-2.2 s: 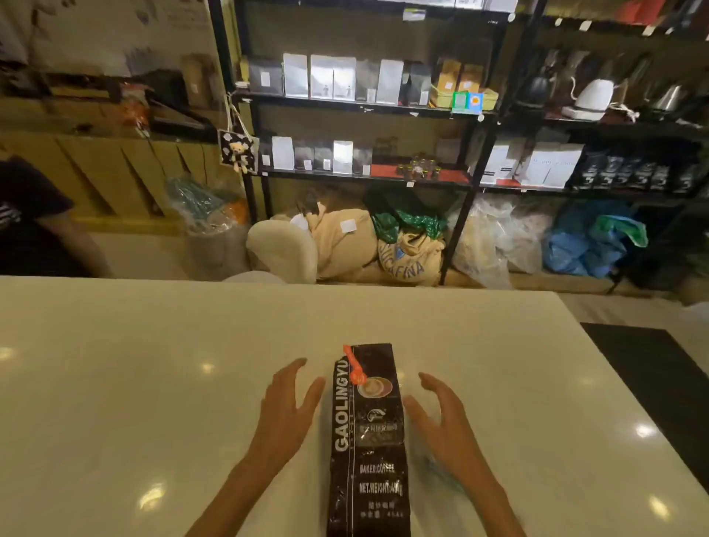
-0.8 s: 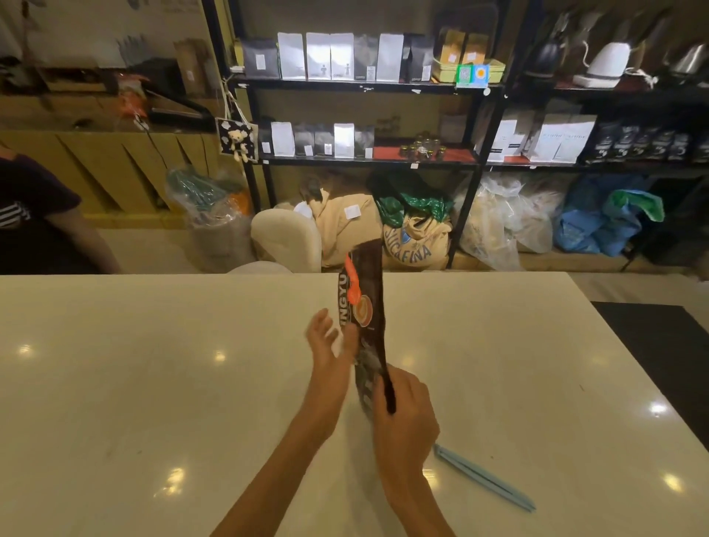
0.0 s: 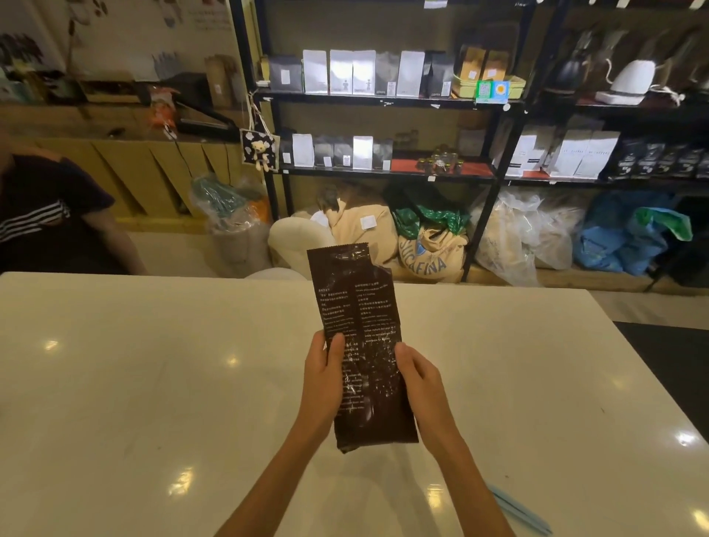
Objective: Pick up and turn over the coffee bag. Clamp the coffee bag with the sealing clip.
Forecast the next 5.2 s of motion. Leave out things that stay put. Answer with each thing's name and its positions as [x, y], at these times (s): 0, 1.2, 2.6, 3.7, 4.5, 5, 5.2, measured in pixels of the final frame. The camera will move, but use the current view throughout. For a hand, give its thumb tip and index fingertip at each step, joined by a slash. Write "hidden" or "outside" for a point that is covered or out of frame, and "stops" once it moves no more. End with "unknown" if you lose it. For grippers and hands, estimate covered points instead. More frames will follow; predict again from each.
dark brown coffee bag: [363, 352] [361, 331] [368, 408] [376, 443] stops
light blue sealing clip: [515, 507] [515, 507] [515, 507] [499, 462] [383, 421] [398, 423] [399, 431]
left hand: [339, 333]/[348, 328] [380, 404]/[363, 349] [350, 367]/[350, 364] [357, 403]/[365, 378] [353, 397]/[361, 409] [360, 394]/[370, 406] [354, 390]/[366, 403]
right hand: [396, 345]/[380, 351] [350, 349]/[344, 349] [400, 373]/[399, 372] [507, 478]/[501, 453] [391, 430]/[391, 407] [420, 433]/[415, 426] [418, 443]/[418, 446]

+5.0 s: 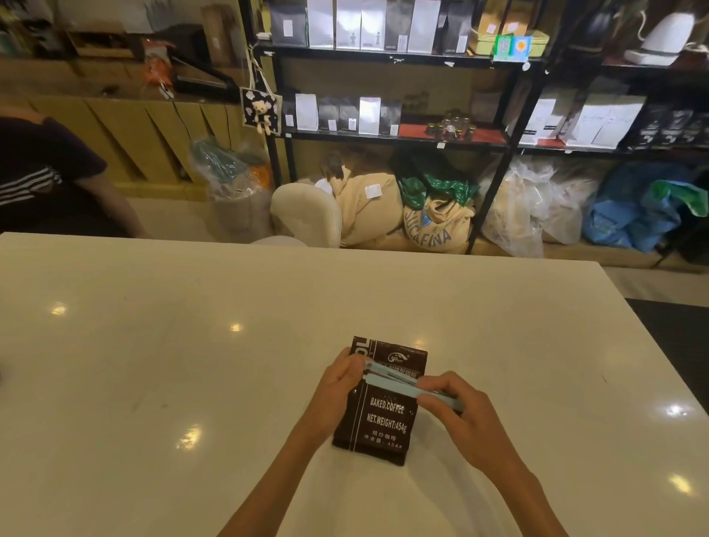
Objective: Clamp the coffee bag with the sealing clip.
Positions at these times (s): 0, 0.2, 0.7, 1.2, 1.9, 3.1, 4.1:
light blue sealing clip: [408, 384] [407, 392] [446, 362] [392, 360] [388, 356] [378, 352] [373, 350]
left hand: [365, 358]/[374, 370] [359, 355]/[370, 367] [370, 371]/[362, 342] [370, 369]/[345, 333] [362, 364]/[345, 334] [363, 361]/[341, 328] [343, 345]/[348, 337]
right hand: [424, 397]/[419, 390] [421, 406]/[422, 409] [461, 375]/[455, 371] [407, 364]/[422, 347] [405, 359]/[403, 346] [389, 355]/[399, 336] [378, 351]/[391, 348]

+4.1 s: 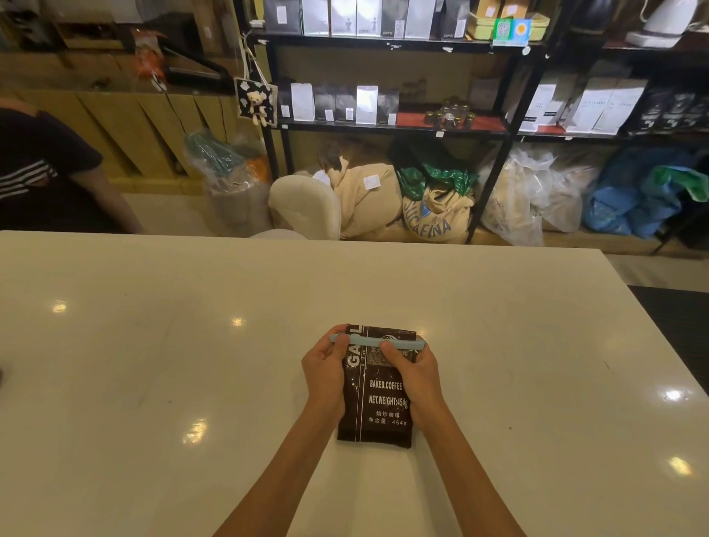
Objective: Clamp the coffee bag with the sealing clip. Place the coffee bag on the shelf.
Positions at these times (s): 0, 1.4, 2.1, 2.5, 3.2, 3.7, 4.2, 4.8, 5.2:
dark brown coffee bag: [379, 387] [680, 520] outside outside outside outside [649, 123] [541, 97] [490, 89]
light blue sealing clip: [378, 342] outside outside outside outside outside [640, 101] [530, 79] [483, 73]
left hand: [347, 338]/[352, 329] [655, 460]/[659, 473] outside outside outside outside [640, 110]/[629, 115] [530, 90]/[525, 95] [479, 80]/[475, 85]
right hand: [382, 343]/[395, 339] outside outside outside outside outside [660, 99]/[644, 99] [542, 76]/[540, 77] [493, 68]/[490, 70]

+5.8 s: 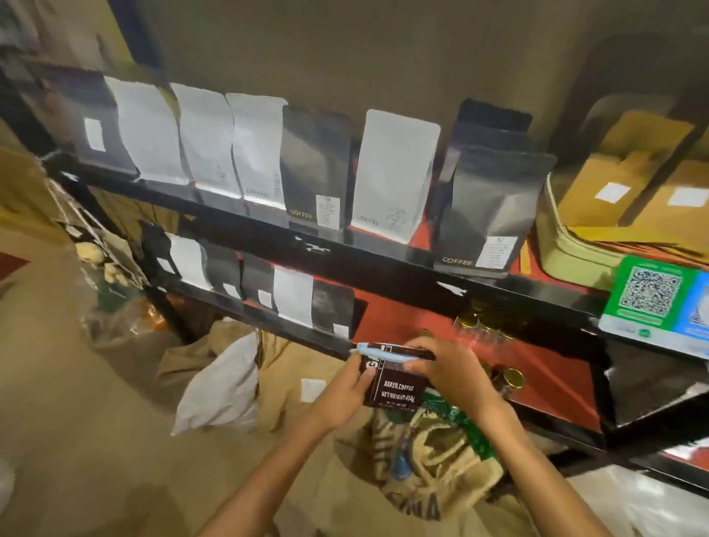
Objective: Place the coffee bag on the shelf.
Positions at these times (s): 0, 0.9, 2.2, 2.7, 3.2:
dark brown coffee bag: [397, 382] [378, 323] [368, 321] [398, 339] [378, 326]
light blue sealing clip: [390, 354] [380, 305] [373, 309] [416, 320] [391, 313]
left hand: [376, 370]/[378, 356] [332, 287]/[349, 289] [358, 305]/[368, 295] unknown
right hand: [404, 365]/[401, 354] [389, 311]/[396, 301] [389, 310]/[406, 294] [335, 399]/[343, 393] [385, 347]/[388, 346]

